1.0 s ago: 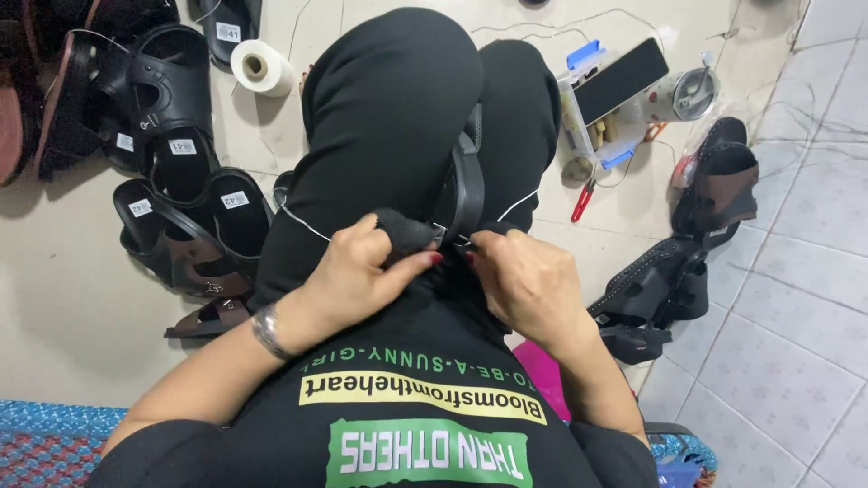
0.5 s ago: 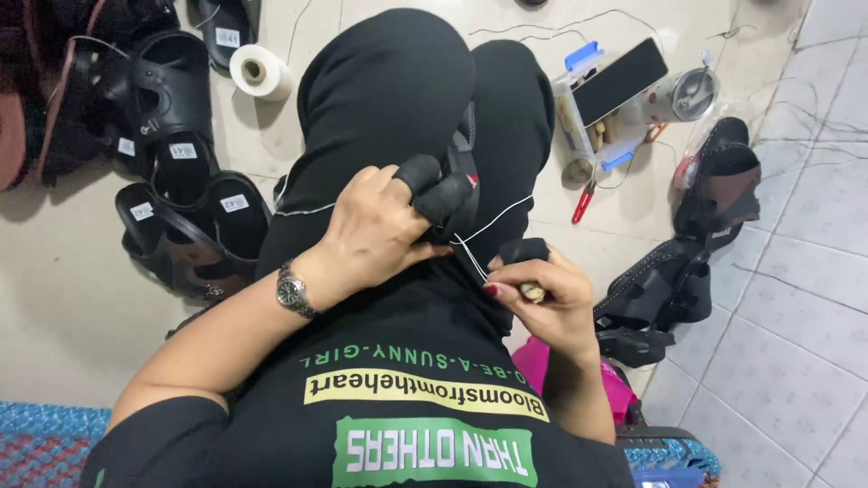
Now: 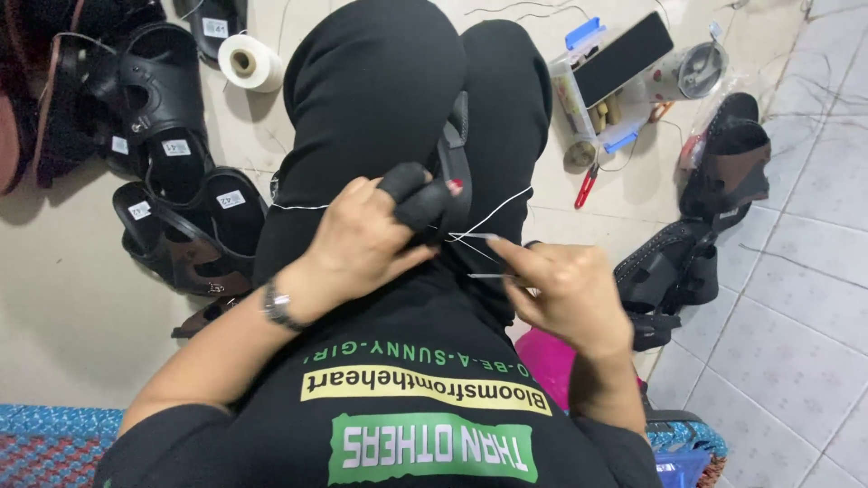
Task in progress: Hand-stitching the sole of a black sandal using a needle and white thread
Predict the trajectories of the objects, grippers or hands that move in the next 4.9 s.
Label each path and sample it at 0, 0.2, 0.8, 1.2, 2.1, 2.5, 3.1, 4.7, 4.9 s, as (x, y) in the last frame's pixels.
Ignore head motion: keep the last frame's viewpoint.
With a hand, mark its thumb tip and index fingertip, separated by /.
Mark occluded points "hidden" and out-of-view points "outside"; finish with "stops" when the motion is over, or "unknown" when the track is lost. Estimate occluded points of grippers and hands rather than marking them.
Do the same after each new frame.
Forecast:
black sandal: (456, 169) (455, 173) (455, 173) (455, 173) (456, 179) (462, 174) (458, 179) (436, 178) (436, 178)
wooden-handled stitching needle: (507, 278) (508, 237) (535, 267) (546, 216) (503, 245) (476, 256) (465, 252) (676, 275) (645, 258)
white thread: (456, 236) (438, 225) (452, 237) (445, 248) (449, 238) (435, 244) (440, 239) (432, 234) (440, 241)
left hand: (445, 248)/(413, 228) (381, 217)/(381, 201) (407, 283)/(441, 272) (376, 327)/(324, 335) (440, 247)/(452, 176) (397, 279)/(401, 267) (444, 257)/(423, 236) (283, 196)/(285, 175) (191, 168)/(166, 182)
right hand: (513, 270)/(498, 247) (504, 233)/(508, 222) (501, 279)/(496, 276) (503, 214)/(508, 224) (507, 259)/(473, 223) (473, 263)/(470, 237) (497, 270)/(470, 246) (649, 235)/(661, 231) (769, 264)/(783, 261)

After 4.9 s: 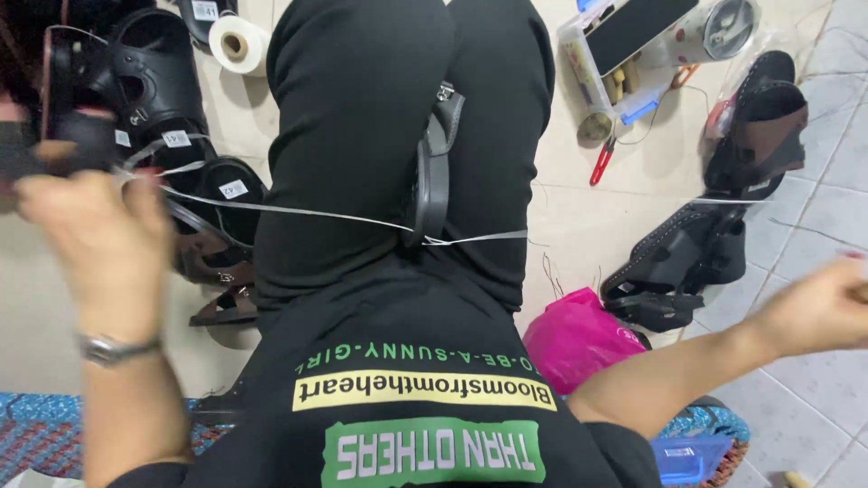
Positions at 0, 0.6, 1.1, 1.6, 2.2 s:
black sandal: (434, 168) (434, 168) (434, 168) (445, 175) (458, 171)
wooden-handled stitching needle: (660, 250) (559, 201) (531, 220) (501, 240) (464, 244)
white thread: (430, 240) (453, 240) (441, 239) (441, 239) (428, 242)
left hand: (169, 176)/(142, 192) (413, 278)/(366, 279) (262, 203)/(202, 219) (432, 245)/(438, 174) (388, 282)/(401, 268)
right hand: (809, 249)/(825, 246) (530, 204)/(529, 210) (519, 254)/(492, 215) (500, 260)/(463, 221) (464, 256)/(463, 235)

